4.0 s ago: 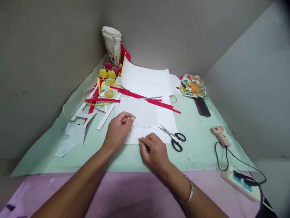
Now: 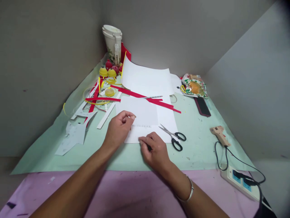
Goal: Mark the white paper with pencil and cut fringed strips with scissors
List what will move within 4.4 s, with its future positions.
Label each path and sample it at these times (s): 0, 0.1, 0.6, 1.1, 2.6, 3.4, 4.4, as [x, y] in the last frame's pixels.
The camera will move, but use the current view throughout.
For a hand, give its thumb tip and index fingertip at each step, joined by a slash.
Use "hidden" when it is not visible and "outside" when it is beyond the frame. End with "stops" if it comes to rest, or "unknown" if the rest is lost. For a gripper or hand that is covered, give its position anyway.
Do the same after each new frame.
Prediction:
left hand: [135, 117]/[134, 119] [134, 117]/[134, 119] [136, 127]/[134, 129] [135, 136]/[134, 136] [136, 135]/[134, 136] [126, 115]/[127, 117] [121, 121]/[121, 113]
right hand: [144, 143]/[139, 139] [146, 141]/[141, 138] [147, 141]/[141, 138] [146, 143]/[140, 140] [148, 140]/[143, 137] [155, 138]/[149, 135] [160, 131]/[155, 128]

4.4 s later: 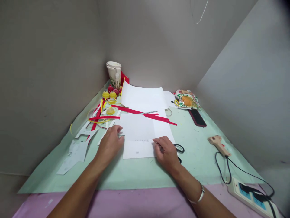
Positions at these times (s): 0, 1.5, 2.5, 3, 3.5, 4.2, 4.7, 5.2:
small notched white paper sheet: [137, 128] [137, 128] [136, 126] [141, 113] [144, 116] [151, 128] [155, 127] [162, 122]
left hand: [121, 137]/[121, 130] [121, 135]/[122, 129] [121, 134]/[122, 128] [119, 125]/[116, 119] [130, 126]/[134, 125] [138, 134]/[142, 129] [141, 134]/[144, 131] [146, 128]/[149, 126]

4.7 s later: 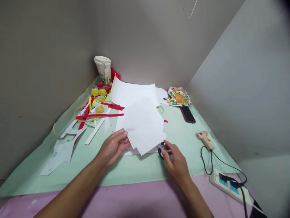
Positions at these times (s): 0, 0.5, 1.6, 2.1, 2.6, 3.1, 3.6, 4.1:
small notched white paper sheet: [144, 125] [149, 120] [151, 124] [153, 127] [154, 128] [155, 129] stops
black-handled scissors: [162, 150] [163, 149] [149, 170] stops
left hand: [129, 133]/[132, 130] [134, 127]/[136, 125] [136, 131]/[140, 126] [138, 133]/[141, 129] [139, 134]/[141, 131] [139, 134]/[140, 134] [139, 134]/[141, 132] [140, 134]/[143, 132]
right hand: [164, 152]/[162, 141] [165, 153]/[162, 143] [149, 179]/[144, 170] [147, 175]/[143, 166] [147, 175]/[143, 166] [147, 174]/[143, 165] [148, 174]/[144, 165] [147, 176]/[144, 165]

